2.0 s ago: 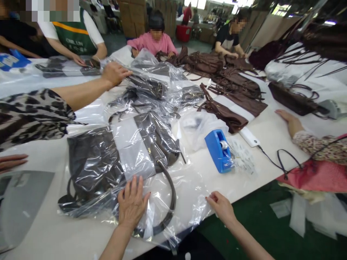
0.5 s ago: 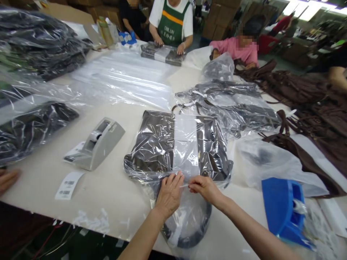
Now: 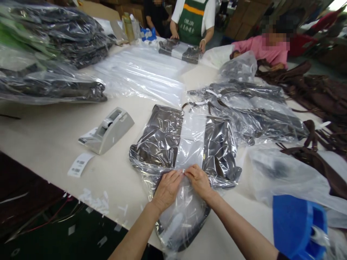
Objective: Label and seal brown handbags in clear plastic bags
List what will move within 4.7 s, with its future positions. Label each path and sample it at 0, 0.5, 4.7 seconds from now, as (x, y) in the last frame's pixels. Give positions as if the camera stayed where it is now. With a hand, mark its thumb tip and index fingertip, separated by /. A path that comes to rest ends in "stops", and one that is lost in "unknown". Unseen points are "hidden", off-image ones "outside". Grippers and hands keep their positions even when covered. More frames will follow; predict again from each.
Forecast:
right hand: (187, 172)/(185, 174) (186, 170)/(185, 173) outside

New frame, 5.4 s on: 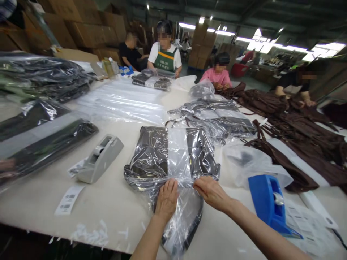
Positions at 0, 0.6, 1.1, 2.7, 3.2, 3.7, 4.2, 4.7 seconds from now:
brown handbag in clear plastic bag: (173, 168) (173, 165) (174, 164) hidden (170, 158) (175, 169) (175, 166) (174, 164)
strip of clear tape: (191, 185) (172, 176) hidden hidden hidden hidden hidden hidden
strip of clear tape: hidden hidden hidden hidden (292, 239) (235, 230) (180, 184) (173, 184)
right hand: (195, 186)/(196, 191) (173, 178)/(175, 178) (177, 170)/(178, 165) (297, 219)/(291, 221) (301, 246)/(292, 245) (238, 233)/(236, 236) (182, 186)/(183, 190) (175, 187)/(176, 192)

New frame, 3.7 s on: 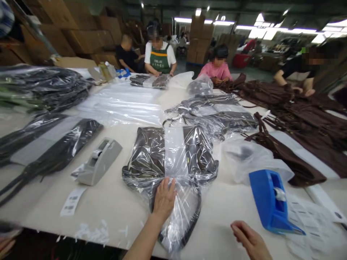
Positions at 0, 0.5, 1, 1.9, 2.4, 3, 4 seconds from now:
strip of clear tape: (232, 227) (176, 183) (170, 183) (169, 181) (171, 180) hidden hidden
left hand: (173, 191)/(175, 181) (167, 183)/(173, 182) (166, 180)/(173, 179) (167, 182)/(170, 182) (167, 182)/(173, 179) (158, 203)/(162, 200) (174, 252)/(170, 256)
right hand: (234, 230)/(233, 233) (177, 184)/(179, 188) (170, 186)/(172, 191) (169, 185)/(169, 187) (172, 184)/(175, 181) (190, 230)/(188, 230) (188, 241)/(171, 239)

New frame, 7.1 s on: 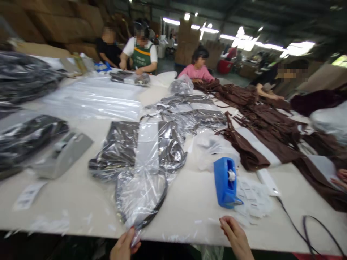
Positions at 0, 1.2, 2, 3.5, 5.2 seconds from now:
right hand: (220, 219)/(220, 223) (132, 211)/(136, 216) (139, 211)/(137, 212) (134, 238)/(134, 239) (236, 197)/(235, 194)

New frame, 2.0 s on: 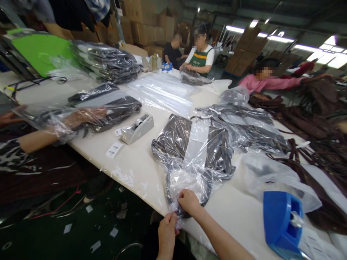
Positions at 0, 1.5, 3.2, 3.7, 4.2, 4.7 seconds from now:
strip of clear tape: hidden hidden hidden (307, 242) outside outside
left hand: (176, 213)/(179, 219) (178, 222)/(177, 219) unknown
right hand: (183, 199)/(181, 199) (181, 221)/(179, 222) (317, 251)/(310, 246) (314, 244)/(304, 247) outside outside

